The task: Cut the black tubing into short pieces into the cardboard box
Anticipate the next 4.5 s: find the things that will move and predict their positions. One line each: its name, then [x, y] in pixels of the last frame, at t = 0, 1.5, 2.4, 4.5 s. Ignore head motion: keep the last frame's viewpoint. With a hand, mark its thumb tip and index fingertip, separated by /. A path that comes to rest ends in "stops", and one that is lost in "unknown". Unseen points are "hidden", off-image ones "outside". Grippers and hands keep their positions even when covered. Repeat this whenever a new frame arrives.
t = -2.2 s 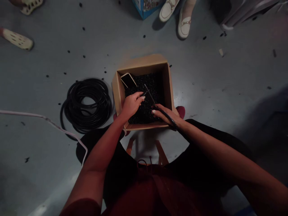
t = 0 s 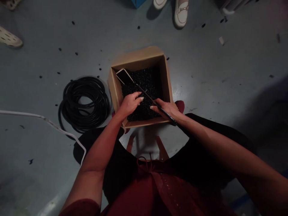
black-handled scissors: [155, 104] [159, 102] [156, 104] [155, 117]
black tubing: [142, 95] [139, 91] [142, 95] [143, 109]
left hand: [142, 98]/[144, 94] [137, 96]/[140, 97] [141, 99]/[144, 98] [141, 112]/[141, 113]
right hand: [151, 107]/[154, 108] [154, 104]/[155, 107] [150, 107]/[152, 108] [150, 118]/[153, 119]

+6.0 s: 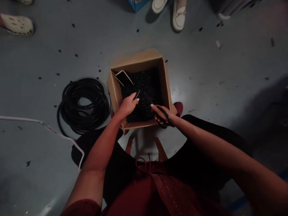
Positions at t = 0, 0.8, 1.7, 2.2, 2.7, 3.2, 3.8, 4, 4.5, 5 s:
black tubing: [137, 95] [138, 92] [139, 93] [139, 96] [141, 98] [142, 97] [142, 101] [142, 103] [140, 101] [136, 91]
left hand: [138, 100]/[140, 97] [138, 97]/[139, 93] [138, 97]/[139, 93] [138, 99]/[141, 101] [139, 101]/[141, 103] [141, 101]/[143, 101] [139, 104]/[137, 109] [139, 105]/[137, 111] [137, 104]/[135, 110] [135, 95]/[134, 101]
right hand: [151, 105]/[152, 112] [148, 110]/[153, 114] [147, 111]/[148, 107] [147, 111]/[147, 108] [147, 112]/[147, 109] [149, 109]/[151, 110] [151, 109]/[155, 112] [151, 112]/[155, 114] [150, 112]/[154, 117] [149, 108]/[151, 106]

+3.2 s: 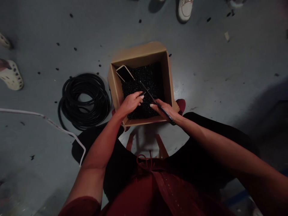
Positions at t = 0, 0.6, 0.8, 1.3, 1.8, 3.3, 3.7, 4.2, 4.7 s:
black-handled scissors: [156, 103] [157, 104] [156, 106] [157, 109] [156, 103] [155, 101] [156, 102] [155, 105] [156, 109]
black tubing: [144, 94] [144, 97] [144, 99] [141, 97] [137, 86] [142, 92] [143, 94] [143, 98] [142, 99]
left hand: [142, 97]/[144, 97] [141, 100]/[139, 106] [140, 102]/[138, 108] [138, 101]/[136, 106] [136, 91]/[135, 98] [139, 95]/[142, 95] [141, 98]/[140, 103] [141, 100]/[138, 106] [141, 102]/[139, 107]
right hand: [151, 106]/[153, 107] [152, 106]/[157, 109] [152, 109]/[156, 111] [151, 109]/[155, 114] [151, 105]/[153, 102] [151, 106]/[152, 104] [150, 107]/[152, 106] [151, 109]/[155, 112] [151, 111]/[155, 114]

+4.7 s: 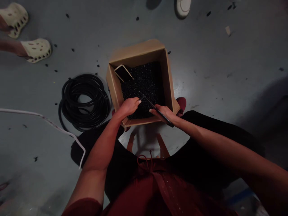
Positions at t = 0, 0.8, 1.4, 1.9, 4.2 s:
black-handled scissors: [155, 109] [156, 103] [152, 103] [151, 103] [155, 111]
black tubing: [141, 98] [137, 89] [137, 90] [140, 93] [143, 102]
left hand: [140, 101]/[138, 107] [135, 93]/[137, 92] [137, 93]/[138, 92] [138, 95]/[141, 94] [142, 104]/[141, 109]
right hand: [150, 111]/[154, 114] [150, 106]/[152, 105] [148, 109]/[149, 107] [147, 109]/[150, 108] [152, 114]/[153, 116]

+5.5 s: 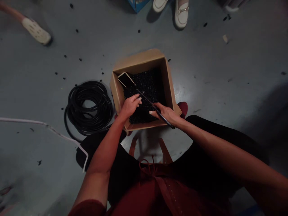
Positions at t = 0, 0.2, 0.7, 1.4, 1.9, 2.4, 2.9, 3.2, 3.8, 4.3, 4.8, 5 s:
black-handled scissors: [154, 107] [154, 107] [155, 108] [155, 113] [156, 115] [158, 111] [157, 107] [154, 108] [154, 109] [154, 109] [157, 111] [157, 112]
black tubing: [140, 95] [141, 96] [144, 100] [145, 103] [145, 105] [144, 101] [141, 98] [141, 98] [144, 101] [145, 101] [146, 104] [146, 106]
left hand: [140, 98]/[142, 96] [141, 99]/[144, 97] [143, 102]/[146, 101] [145, 105]/[144, 111] [144, 108]/[142, 112] [143, 106]/[147, 105] [141, 101]/[143, 99] [142, 101]/[144, 102] [145, 104]/[146, 107] [145, 104]/[147, 106] [145, 106]/[142, 112] [145, 108]/[142, 114]
right hand: [150, 112]/[151, 108] [150, 113]/[151, 109] [151, 113]/[152, 108] [152, 116]/[153, 116] [152, 117]/[155, 119] [152, 112]/[155, 117] [151, 110]/[153, 107] [149, 114]/[151, 110] [149, 115]/[152, 110] [152, 113]/[153, 110] [154, 114]/[156, 114] [154, 115]/[156, 115]

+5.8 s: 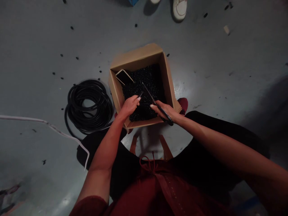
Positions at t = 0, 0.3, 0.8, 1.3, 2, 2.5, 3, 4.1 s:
black-handled scissors: [157, 104] [154, 107] [150, 104] [148, 100] [147, 94] [148, 96] [150, 103] [154, 111]
black tubing: [140, 95] [140, 96] [138, 95] [137, 87] [135, 81] [136, 84] [141, 92] [145, 100]
left hand: [139, 98]/[139, 103] [139, 98]/[140, 102] [137, 96]/[138, 103] [137, 90]/[137, 93] [134, 86]/[138, 87] [135, 87]/[139, 90] [140, 94]/[141, 99] [145, 102]/[145, 106]
right hand: [151, 108]/[153, 109] [149, 111]/[151, 109] [146, 110]/[148, 108] [141, 106]/[143, 103] [141, 102]/[144, 96] [141, 104]/[143, 95] [146, 107]/[147, 107] [148, 112]/[151, 114]

